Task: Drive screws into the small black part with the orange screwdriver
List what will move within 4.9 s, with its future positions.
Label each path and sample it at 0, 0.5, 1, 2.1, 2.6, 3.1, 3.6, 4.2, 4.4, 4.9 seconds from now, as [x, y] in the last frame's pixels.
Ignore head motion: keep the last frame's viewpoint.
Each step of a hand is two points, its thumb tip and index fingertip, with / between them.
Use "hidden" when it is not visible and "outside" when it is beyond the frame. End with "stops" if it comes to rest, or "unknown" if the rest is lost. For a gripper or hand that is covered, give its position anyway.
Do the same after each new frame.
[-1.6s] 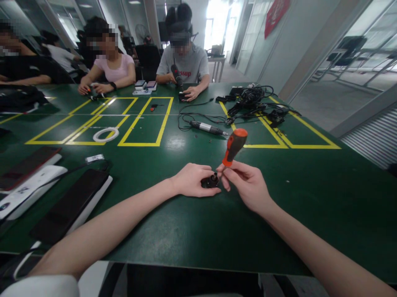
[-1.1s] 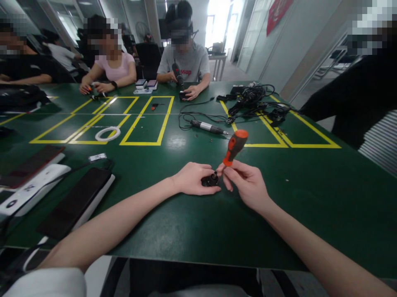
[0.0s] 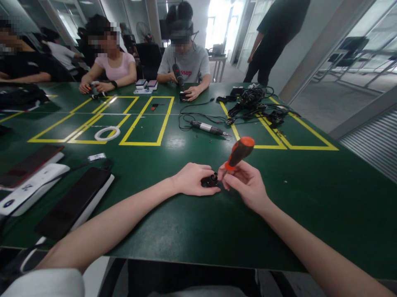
orange and black screwdriver: [236, 156] [239, 155] [235, 155] [239, 159] [244, 158] [242, 157] [244, 160] [242, 158] [238, 152] [239, 152]
right hand: [222, 174]/[221, 173] [223, 173]/[220, 172] [222, 173]/[220, 171] [220, 174]/[224, 173] [222, 172]/[225, 174] [222, 172]/[224, 172] [223, 173]/[224, 174] [223, 171]/[224, 176] [227, 168]/[221, 171] [227, 167]/[222, 174]

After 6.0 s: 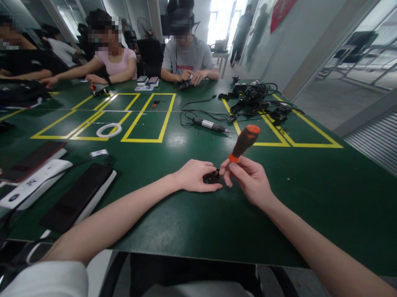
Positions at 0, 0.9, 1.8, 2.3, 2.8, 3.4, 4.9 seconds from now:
orange and black screwdriver: [241, 147] [239, 147] [240, 155] [239, 153] stops
right hand: [228, 165]/[223, 167] [227, 163]/[224, 167] [224, 168]/[225, 172] [225, 166]/[224, 171] [223, 167]/[223, 169] [224, 168]/[224, 176] [224, 168]/[222, 173]

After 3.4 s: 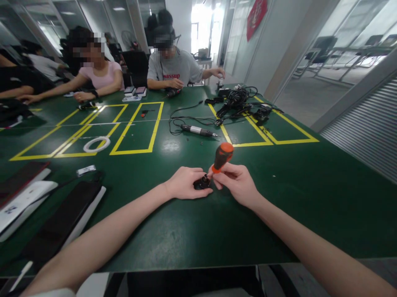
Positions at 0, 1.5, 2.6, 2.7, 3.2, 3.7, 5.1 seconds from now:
right hand: [211, 175]/[214, 181] [212, 174]/[212, 179] [214, 171]/[213, 179] [213, 174]/[213, 175] [212, 175]/[212, 176] [212, 172]/[210, 174] [213, 172]/[212, 176]

